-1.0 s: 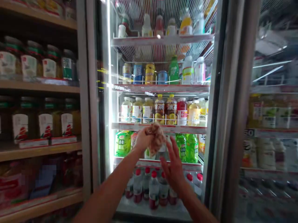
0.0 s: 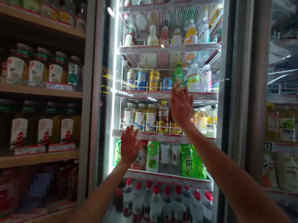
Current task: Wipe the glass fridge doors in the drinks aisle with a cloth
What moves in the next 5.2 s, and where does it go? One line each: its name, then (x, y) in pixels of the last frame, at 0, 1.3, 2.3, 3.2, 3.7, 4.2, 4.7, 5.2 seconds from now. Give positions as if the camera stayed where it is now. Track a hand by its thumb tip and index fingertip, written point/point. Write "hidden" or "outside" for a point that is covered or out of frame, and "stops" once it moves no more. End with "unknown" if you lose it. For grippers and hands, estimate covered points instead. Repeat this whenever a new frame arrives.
beige and brown patterned cloth: (179, 90) (120, 122) (180, 111) (197, 133) (172, 170) (206, 152) (215, 151) (169, 166)
left hand: (139, 141)/(138, 129) (131, 128)/(126, 120) (120, 182)/(116, 170) outside (160, 174)/(161, 161) (156, 176)/(156, 160) (153, 173)/(155, 161) (142, 169)/(139, 154)
right hand: (169, 110)/(166, 99) (189, 133)/(188, 123) (169, 115)/(167, 113) (194, 144)/(192, 133) (177, 171)/(173, 168) (202, 155)/(202, 148) (202, 161)/(208, 152) (173, 172)/(166, 165)

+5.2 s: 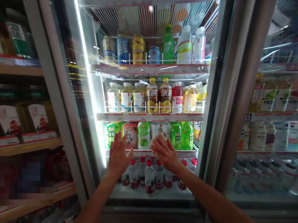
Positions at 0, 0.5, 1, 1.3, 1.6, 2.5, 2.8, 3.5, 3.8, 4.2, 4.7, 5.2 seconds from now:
beige and brown patterned cloth: (157, 142) (188, 148) (200, 139) (183, 156) (174, 145) (167, 135) (149, 142) (125, 139) (112, 135) (89, 134) (91, 128) (114, 96)
left hand: (131, 148)/(126, 134) (140, 154)/(137, 141) (147, 153)/(143, 140) (147, 155)/(144, 143) (147, 156)/(145, 144) (135, 152)/(132, 140) (131, 155)/(128, 142) (109, 157)/(106, 145) (94, 158)/(90, 145) (77, 159)/(69, 145) (77, 152)/(68, 137) (89, 130)/(79, 116)
right hand: (161, 147)/(154, 142) (185, 151)/(183, 142) (198, 146)/(200, 138) (184, 158)/(179, 149) (175, 148)/(171, 140) (165, 141)/(159, 134) (153, 146)/(145, 140) (128, 145)/(119, 139) (113, 144)/(103, 138) (91, 146)/(81, 140) (92, 135)/(82, 130) (115, 110)/(106, 101)

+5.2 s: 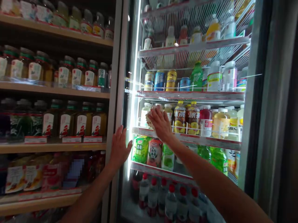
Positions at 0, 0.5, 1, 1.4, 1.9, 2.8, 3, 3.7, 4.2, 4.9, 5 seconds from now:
beige and brown patterned cloth: (153, 116) (130, 117) (149, 106) (165, 111) (195, 111) (241, 148) (247, 128) (209, 155) (190, 160) (168, 151) (163, 156)
left hand: (130, 141)/(127, 129) (123, 127)/(119, 117) (130, 126)/(127, 115) (141, 128)/(139, 118) (164, 132)/(163, 120) (180, 147)/(182, 135) (183, 157)/(185, 145) (178, 175)/(180, 163) (166, 171)/(167, 159) (150, 167)/(150, 154) (147, 167)/(148, 154)
right hand: (152, 128)/(147, 120) (131, 121)/(126, 117) (148, 113)/(142, 107) (163, 121)/(157, 113) (190, 124)/(186, 114) (238, 145)/(237, 134) (242, 140)/(243, 127) (208, 169)/(203, 158) (191, 167)/(184, 158) (168, 160)/(162, 152) (164, 162)/(157, 154)

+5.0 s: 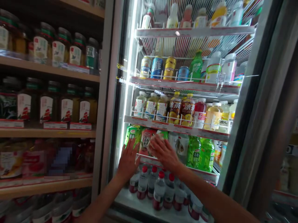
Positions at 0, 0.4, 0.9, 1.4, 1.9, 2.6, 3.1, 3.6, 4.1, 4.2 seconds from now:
beige and brown patterned cloth: (155, 144) (147, 134) (127, 130) (116, 142) (151, 129) (192, 140) (216, 160) (214, 161) (221, 139) (202, 146)
left hand: (139, 154)/(140, 142) (128, 151)/(128, 140) (115, 150)/(113, 138) (108, 147)/(104, 135) (130, 148)/(128, 136) (166, 155)/(167, 142) (176, 160)/(179, 146) (176, 158)/(179, 145) unknown
right hand: (156, 149)/(149, 142) (145, 143)/(139, 135) (128, 142)/(122, 135) (118, 148)/(111, 143) (149, 143)/(142, 135) (187, 151)/(184, 142) (215, 163)/(212, 154) (214, 168)/(210, 157) (212, 150)/(216, 139) (203, 152)/(201, 142)

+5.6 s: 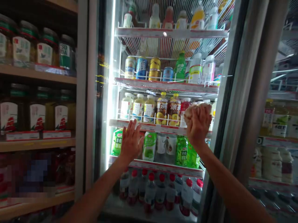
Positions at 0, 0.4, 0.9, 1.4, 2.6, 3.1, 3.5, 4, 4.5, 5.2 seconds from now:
beige and brown patterned cloth: (196, 112) (172, 107) (128, 120) (110, 94) (165, 81) (193, 97) (195, 111) (196, 127) (195, 122) (160, 130)
left hand: (143, 137)/(142, 124) (137, 134)/(135, 121) (111, 129)/(107, 116) (87, 123)/(81, 109) unknown
right hand: (186, 122)/(191, 111) (165, 118)/(164, 106) (131, 125)/(121, 118) (108, 107)/(102, 99) (157, 94)/(157, 83) (192, 102)/(188, 92) (194, 115)/(189, 106) (195, 135)/(189, 127) (190, 136)/(188, 125) (158, 143)/(152, 134)

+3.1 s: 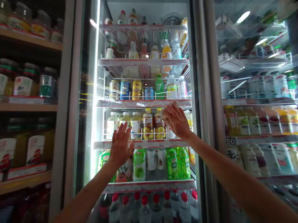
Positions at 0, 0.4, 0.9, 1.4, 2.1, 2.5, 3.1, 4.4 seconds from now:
beige and brown patterned cloth: (169, 113) (174, 124) (176, 139) (175, 134) (146, 146) (132, 149) (108, 186) (146, 163)
left hand: (134, 139)/(132, 126) (144, 139)/(143, 126) (149, 152)/(150, 139) (144, 165)/(145, 152) (121, 174)/(122, 160) (106, 180)/(107, 165) (80, 195)/(81, 179) (117, 185)/(119, 169)
right hand: (170, 117)/(165, 108) (174, 128)/(168, 120) (178, 146)/(170, 139) (173, 148)/(169, 138) (145, 161)/(138, 152) (131, 165)/(124, 156) (109, 196)/(99, 190) (148, 180)/(139, 172)

